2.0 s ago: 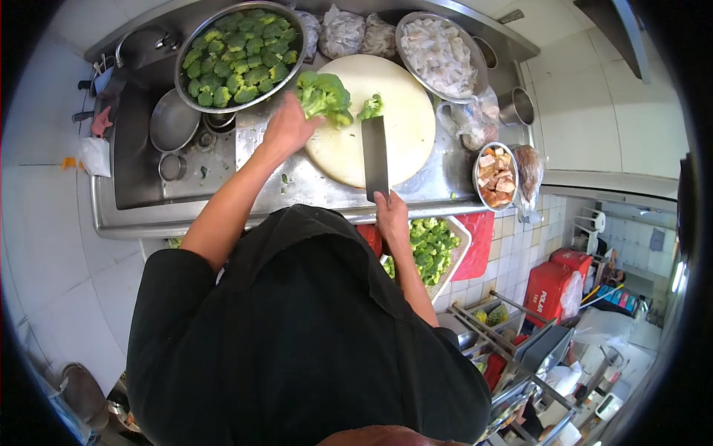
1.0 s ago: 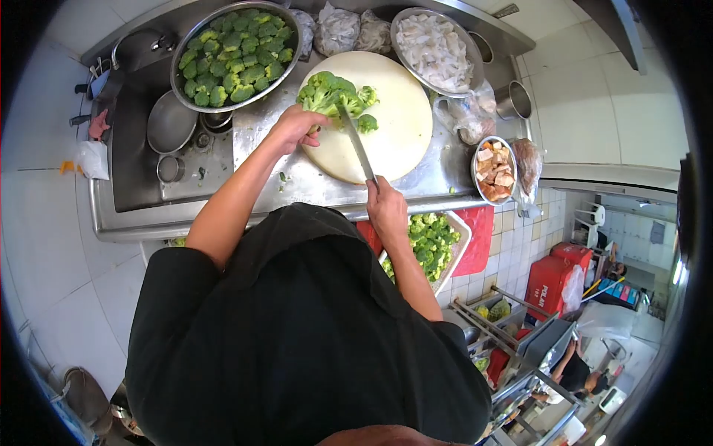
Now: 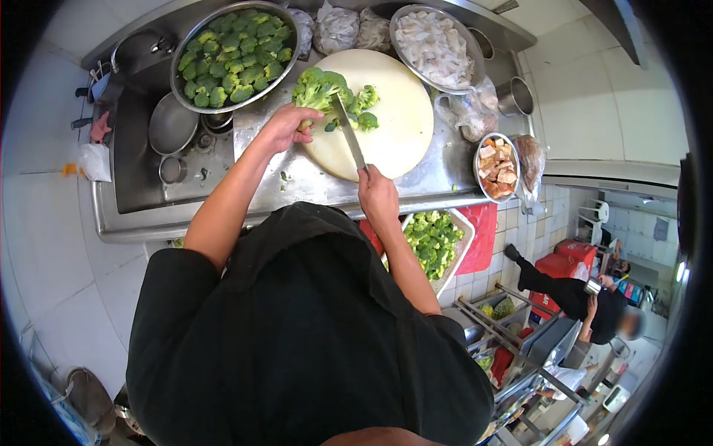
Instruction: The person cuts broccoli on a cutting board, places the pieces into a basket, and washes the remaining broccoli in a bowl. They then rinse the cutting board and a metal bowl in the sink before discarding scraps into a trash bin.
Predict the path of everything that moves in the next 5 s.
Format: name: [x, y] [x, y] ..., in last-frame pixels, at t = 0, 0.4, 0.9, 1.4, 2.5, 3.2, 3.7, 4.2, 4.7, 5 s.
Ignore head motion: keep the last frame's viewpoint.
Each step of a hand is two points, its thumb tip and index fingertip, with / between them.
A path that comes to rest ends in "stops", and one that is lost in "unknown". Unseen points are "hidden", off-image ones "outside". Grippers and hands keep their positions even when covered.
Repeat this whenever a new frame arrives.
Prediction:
cleaver with wooden handle: [351, 138] [361, 137] [356, 129] [358, 150] [372, 148] [352, 130] [346, 125] [372, 143] [344, 132] [334, 112]
broccoli head with stalk: [320, 91] [320, 97] [319, 98] [320, 101] [309, 95] [304, 91] [310, 97] [310, 101] stops
left hand: [322, 115]/[318, 113] [318, 121]/[309, 110] [309, 123]/[298, 101] [318, 122]/[315, 127] [304, 124]/[297, 125] [303, 118]/[296, 122] [301, 124]/[291, 128] [308, 122]/[299, 118] [310, 125]/[297, 98] [310, 126]/[303, 96]
right hand: [363, 173]/[366, 177] [369, 174]/[372, 177] [367, 167]/[371, 165] [366, 179]/[368, 180] [374, 178]/[375, 180] [363, 165]/[366, 165] [359, 161]/[363, 157] [375, 173]/[376, 175] [358, 163]/[362, 162] [350, 143]/[355, 148]

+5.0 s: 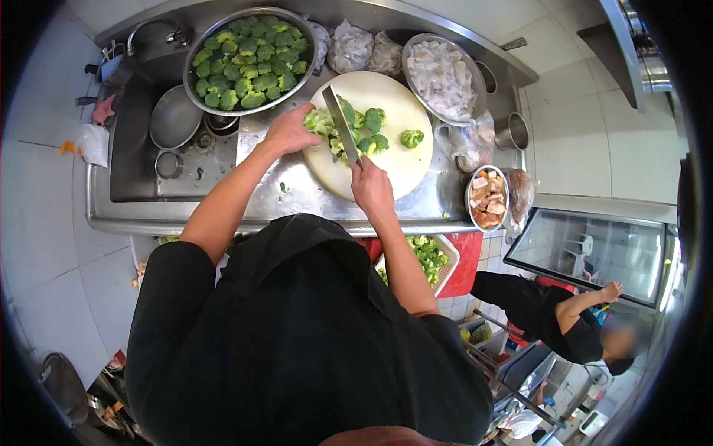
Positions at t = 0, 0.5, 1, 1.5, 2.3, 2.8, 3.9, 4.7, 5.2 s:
cleaver with wooden handle: [343, 132] [364, 136] [405, 146] [407, 204] [366, 199] [352, 180] [394, 201] stops
broccoli head with stalk: [320, 122] [213, 192] [180, 293] hidden hidden hidden hidden hidden hidden
small broccoli floret: hidden hidden hidden hidden [313, 137] [322, 146] [350, 118] [286, 47] hidden
left hand: [318, 142]/[314, 111] [220, 211]/[217, 178] [177, 217]/[164, 202] [393, 118]/[396, 104] [312, 146]/[306, 135] [315, 147]/[317, 140] [353, 149]/[356, 119] [292, 55]/[274, 35] [361, 120]/[351, 108]
right hand: [355, 164]/[359, 169] [369, 163]/[373, 168] [397, 177]/[396, 187] [397, 230]/[397, 231] [378, 226]/[380, 229] [364, 213]/[367, 217] [393, 226]/[391, 231] [391, 223]/[392, 225] [392, 223]/[392, 224]

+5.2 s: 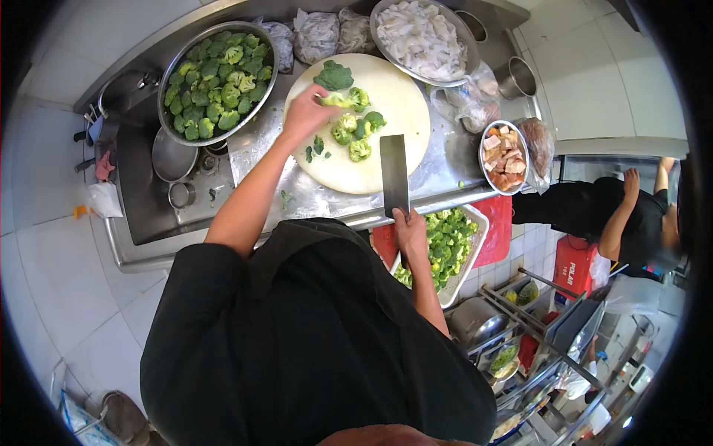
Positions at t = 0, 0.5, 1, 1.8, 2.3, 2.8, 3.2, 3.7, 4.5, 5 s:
cleaver with wooden handle: [394, 182] [352, 170] [283, 200] [326, 184] [325, 178] [322, 175] [359, 189] [316, 182] [369, 199] [401, 204]
pale-stemmed broccoli floret: [336, 100] [267, 150] [228, 170] [298, 143] [298, 143] [298, 142] [303, 150] [230, 82] hidden hidden
left hand: [338, 110]/[326, 100] [266, 159]/[257, 147] [220, 175]/[216, 166] [299, 151]/[295, 139] [297, 150]/[295, 139] [298, 150]/[294, 139] [299, 160]/[307, 140] [246, 84]/[226, 61] [314, 86]/[314, 75] [362, 159]/[369, 110]
right hand: [397, 210]/[399, 210] [365, 195]/[371, 197] [313, 214]/[320, 210] [348, 214]/[355, 216] [346, 207]/[354, 208] [343, 205]/[351, 205] [373, 219]/[379, 223] [339, 213]/[347, 212] [377, 229]/[380, 227] [398, 228]/[400, 229]

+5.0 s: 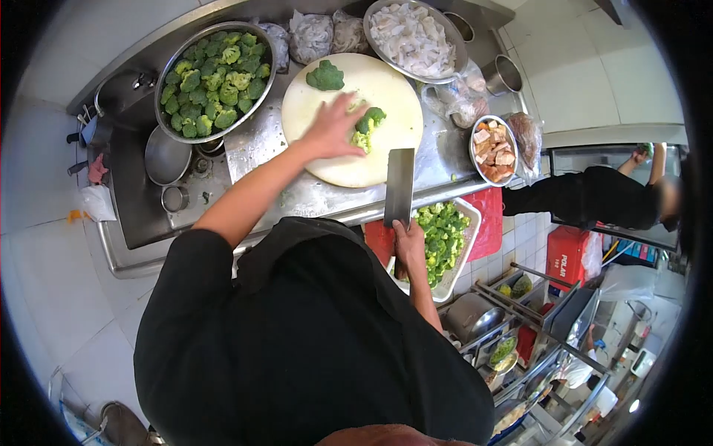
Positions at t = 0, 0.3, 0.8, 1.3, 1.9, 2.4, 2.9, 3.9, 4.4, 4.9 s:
cleaver with wooden handle: [399, 195] [398, 193] [400, 190] [398, 184] [373, 134] [364, 132] [347, 141] [366, 159] [352, 170] [341, 175]
large broccoli chunk: [325, 77] [325, 77] [325, 77] [328, 74] [316, 123] [298, 139] [232, 163] [242, 133] [304, 128] [303, 134]
handful of broccoli florets: [365, 124] [374, 118] [239, 76] hidden hidden hidden hidden hidden hidden hidden
left hand: [360, 152]/[366, 105] [374, 137]/[383, 122] [238, 74]/[229, 61] [328, 74]/[318, 57] [318, 142]/[306, 127] [295, 153]/[287, 139] [232, 169]/[222, 159] [240, 140]/[235, 132] [305, 142]/[296, 133] [304, 149]/[296, 128]
right hand: [397, 219]/[398, 220] [397, 221]/[397, 224] [398, 219]/[398, 223] [400, 212]/[403, 211] [378, 170]/[387, 165] [368, 165]/[378, 146] [266, 158]/[274, 152] [372, 198]/[378, 178] [362, 202]/[367, 197] [353, 207]/[360, 207]

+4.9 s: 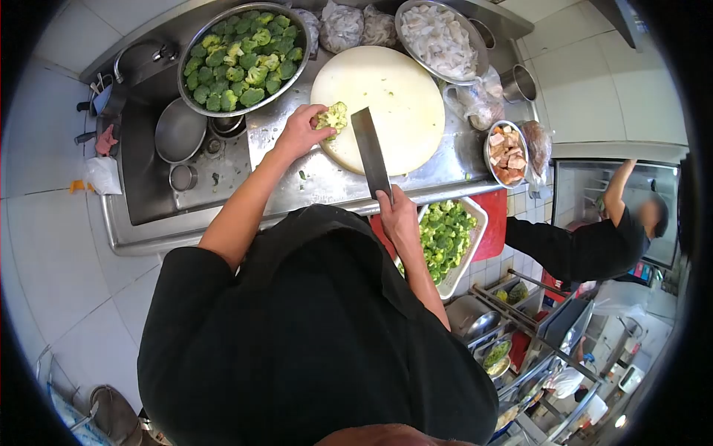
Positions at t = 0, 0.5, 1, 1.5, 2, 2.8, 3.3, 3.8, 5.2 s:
cleaver with wooden handle: [373, 159] [362, 154] [354, 153] [366, 156] [352, 157] [395, 160] [408, 164] [413, 153] [403, 150]
large broccoli chunk: [332, 118] [330, 120] [329, 116] [334, 123] [338, 123] [362, 116] [375, 122] [378, 121] [351, 131]
left hand: [333, 133]/[327, 111] [334, 131]/[327, 109] [335, 134]/[325, 116] [329, 130]/[324, 125] [328, 133]/[323, 127] [365, 129]/[365, 100] [383, 129]/[383, 110] [385, 127]/[383, 113] [353, 99]/[348, 82]
right hand: [381, 193]/[385, 193] [376, 190]/[380, 188] [367, 183]/[374, 183] [375, 192]/[381, 191] [363, 187]/[370, 186] [396, 187]/[395, 189] [404, 192]/[405, 195] [406, 181]/[409, 180] [404, 173]/[409, 175]

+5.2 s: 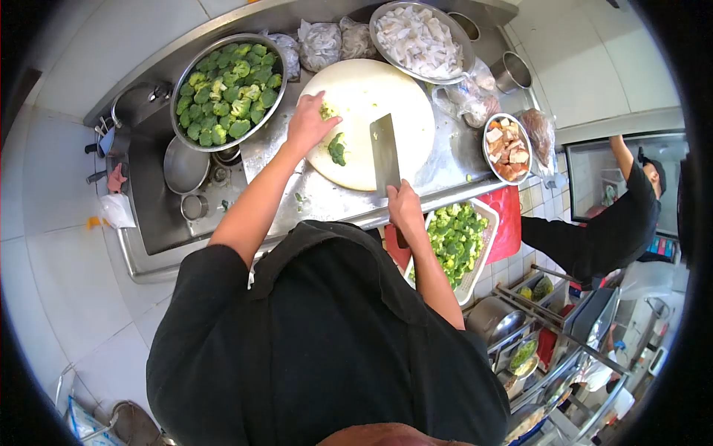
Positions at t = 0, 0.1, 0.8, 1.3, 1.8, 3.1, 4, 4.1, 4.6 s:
cleaver with wooden handle: [387, 163] [387, 164] [384, 170] [389, 151] [252, 184] [203, 0] [162, 39] stops
large broccoli chunk: [336, 149] [336, 149] [252, 84] hidden hidden hidden hidden hidden hidden
cut broccoli floret: [326, 111] [335, 109] [247, 76] hidden hidden hidden hidden hidden hidden
curved metal faucet: [129, 89] [129, 89] [129, 89] [129, 89] [129, 89] [129, 89] [144, 91] [140, 93] [117, 119]
left hand: [334, 117]/[327, 101] [339, 118]/[336, 103] [260, 89]/[252, 69] [320, 204]/[324, 191] [163, 235]/[160, 230] [180, 192]/[177, 194] [161, 83]/[164, 91] [153, 94]/[159, 99] [137, 231]/[133, 236]
right hand: [393, 185]/[400, 187] [392, 187]/[398, 188] [392, 195]/[397, 196] [397, 183]/[406, 177] [284, 204]/[291, 201] outside [162, 80]/[162, 84] [133, 92]/[136, 97] [103, 116]/[115, 130]

